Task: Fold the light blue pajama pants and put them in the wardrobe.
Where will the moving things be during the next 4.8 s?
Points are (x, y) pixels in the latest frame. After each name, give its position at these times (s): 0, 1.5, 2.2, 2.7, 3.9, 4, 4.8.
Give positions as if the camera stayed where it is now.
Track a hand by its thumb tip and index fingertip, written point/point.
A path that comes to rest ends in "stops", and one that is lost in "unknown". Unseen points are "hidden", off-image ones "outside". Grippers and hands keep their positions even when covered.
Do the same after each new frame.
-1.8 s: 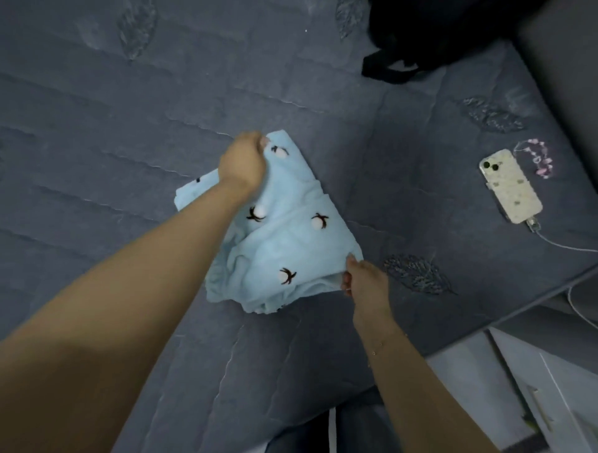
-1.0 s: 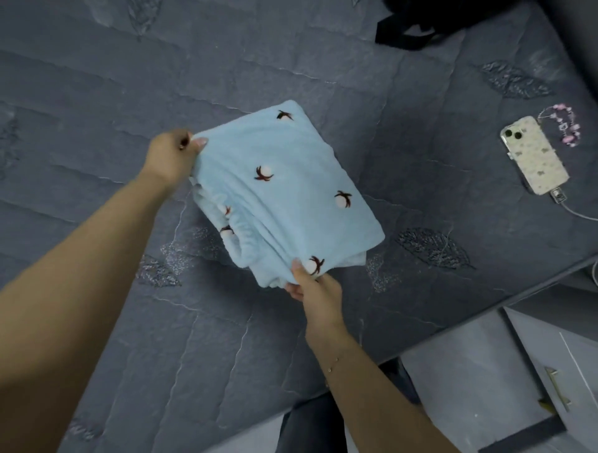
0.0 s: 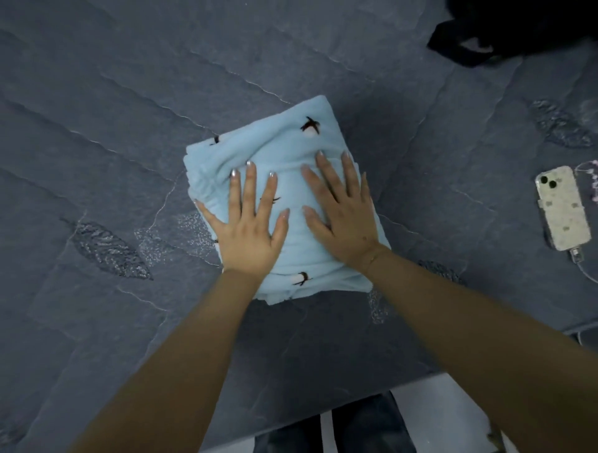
light blue pajama pants: (283, 201) (283, 201) (270, 341) (269, 340) hidden hidden hidden
left hand: (281, 210)/(270, 175) outside outside (248, 414)/(240, 404) unknown
right hand: (306, 204)/(309, 165) (374, 342)/(370, 307) (357, 297)/(353, 296) (258, 322)/(269, 299) unknown

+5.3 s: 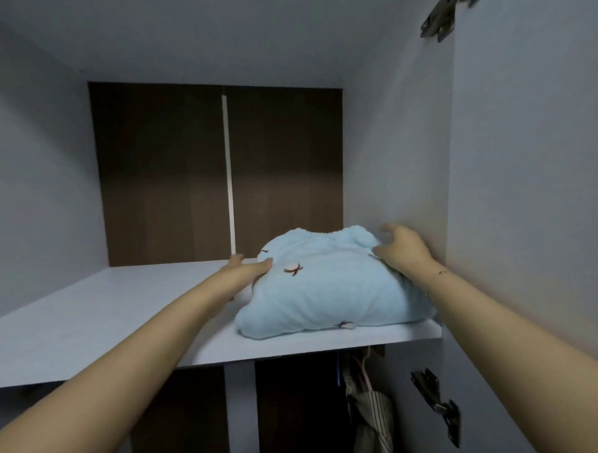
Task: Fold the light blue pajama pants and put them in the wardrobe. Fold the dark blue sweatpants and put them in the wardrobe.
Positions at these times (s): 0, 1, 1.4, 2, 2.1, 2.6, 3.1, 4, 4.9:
left hand: (274, 256)/(261, 264) (295, 287)/(291, 286) (321, 249)/(312, 239) (307, 259)/(308, 265) (313, 277)/(310, 261) outside unknown
right hand: (375, 248)/(382, 232) (350, 256)/(346, 262) (341, 249)/(343, 242) (361, 253)/(358, 249) (369, 274)/(369, 252) outside unknown

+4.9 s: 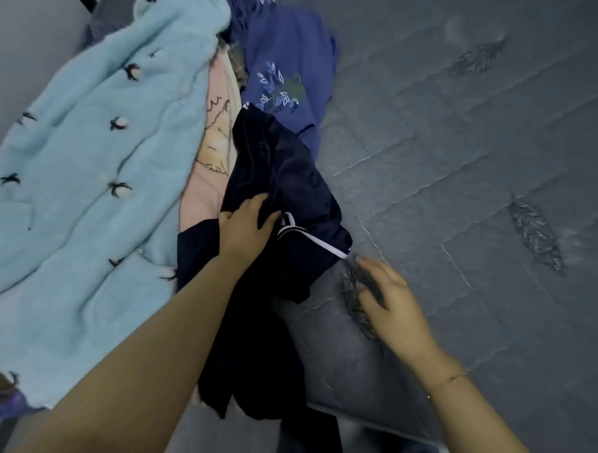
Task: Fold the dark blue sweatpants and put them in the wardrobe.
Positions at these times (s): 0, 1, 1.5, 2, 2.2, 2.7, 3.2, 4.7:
dark blue sweatpants with white stripes: (271, 248) (361, 331) (374, 315) outside outside outside outside outside
left hand: (276, 211)/(264, 196) (344, 257)/(344, 262) (346, 228)/(352, 235) outside outside outside outside outside
right hand: (356, 287)/(352, 258) (433, 338)/(450, 326) (435, 267)/(451, 256) outside outside outside outside outside

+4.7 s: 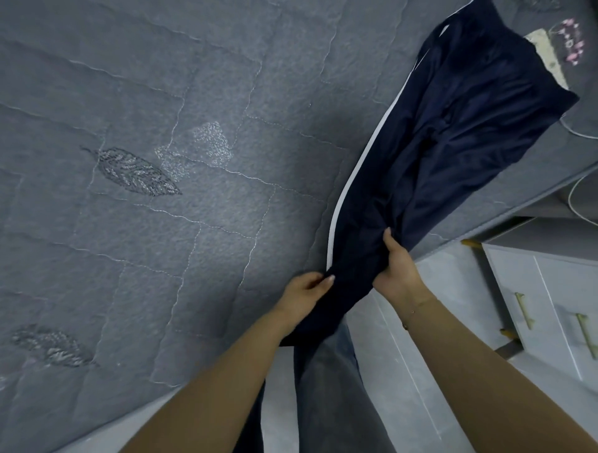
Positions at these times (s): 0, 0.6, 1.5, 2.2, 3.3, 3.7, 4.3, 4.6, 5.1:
dark blue sweatpants with white stripes: (420, 168) (406, 152) (391, 147) (374, 141) (293, 149) (316, 161) (316, 161) (334, 176) (329, 159)
left hand: (335, 277)/(335, 288) (178, 143)/(181, 157) (172, 195)/(154, 229) (96, 309)/(103, 308) outside (22, 249)/outside (217, 135)/(203, 109) (281, 83)/(276, 87) (289, 62)/(276, 45)
right hand: (382, 226)/(365, 229) (332, 185)/(371, 164) (187, 223)/(198, 216) (166, 204)/(165, 189) (35, 172)/(37, 151) (100, 224)/(86, 194) (319, 115)/(307, 99) (414, 39)/(403, 26) (430, 37)/(442, 27)

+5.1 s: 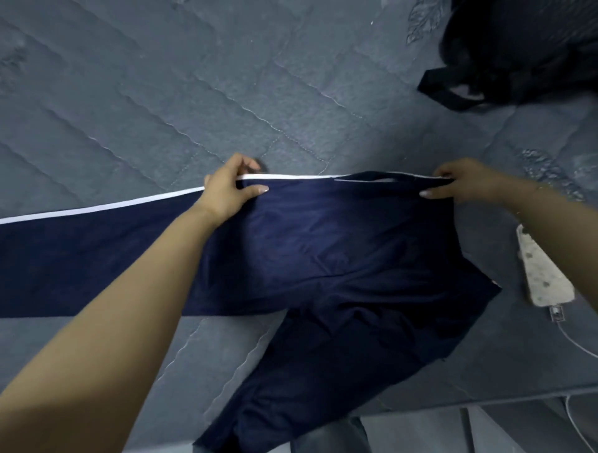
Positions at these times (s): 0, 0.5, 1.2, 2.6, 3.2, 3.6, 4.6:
dark blue sweatpants with white stripes: (308, 262) (316, 256) (326, 263) (320, 272) (304, 268) (305, 269) (261, 243)
left hand: (266, 189)/(256, 173) (269, 166)/(261, 145) (317, 248)/(311, 215) (353, 362)/(359, 365) (346, 353)/(344, 359) (312, 245)/(310, 252) (282, 284)/(279, 282)
right hand: (420, 197)/(434, 192) (450, 162)/(463, 140) (429, 231)/(438, 201) (471, 317)/(467, 319) (430, 281)/(423, 258) (448, 234)/(459, 228) (375, 281)/(359, 265)

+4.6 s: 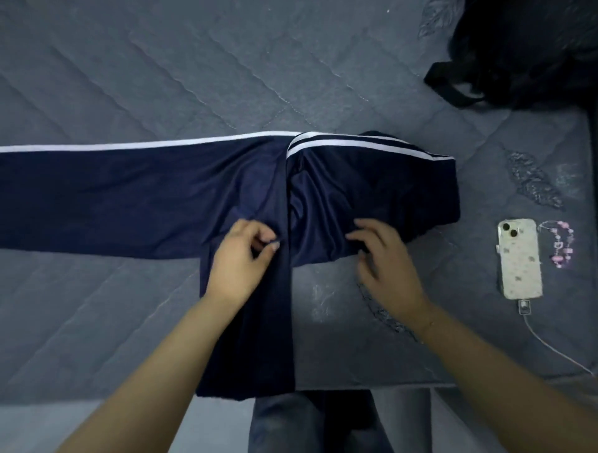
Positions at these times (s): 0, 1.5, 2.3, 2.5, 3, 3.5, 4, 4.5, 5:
dark blue sweatpants with white stripes: (257, 205) (125, 235) (37, 244) (11, 224) (48, 204) (27, 200) (35, 218) (106, 215) (162, 208)
left hand: (273, 245)/(270, 241) (50, 323)/(39, 320) outside outside outside outside outside (84, 188)/(95, 172) (151, 159)/(151, 163)
right hand: (362, 253)/(350, 236) (107, 261)/(108, 239) (31, 233)/(49, 236) (9, 170)/(24, 179) (46, 146)/(67, 151) (10, 184)/(26, 160) outside/(9, 211) (210, 182)/(207, 169) (332, 149)/(345, 143)

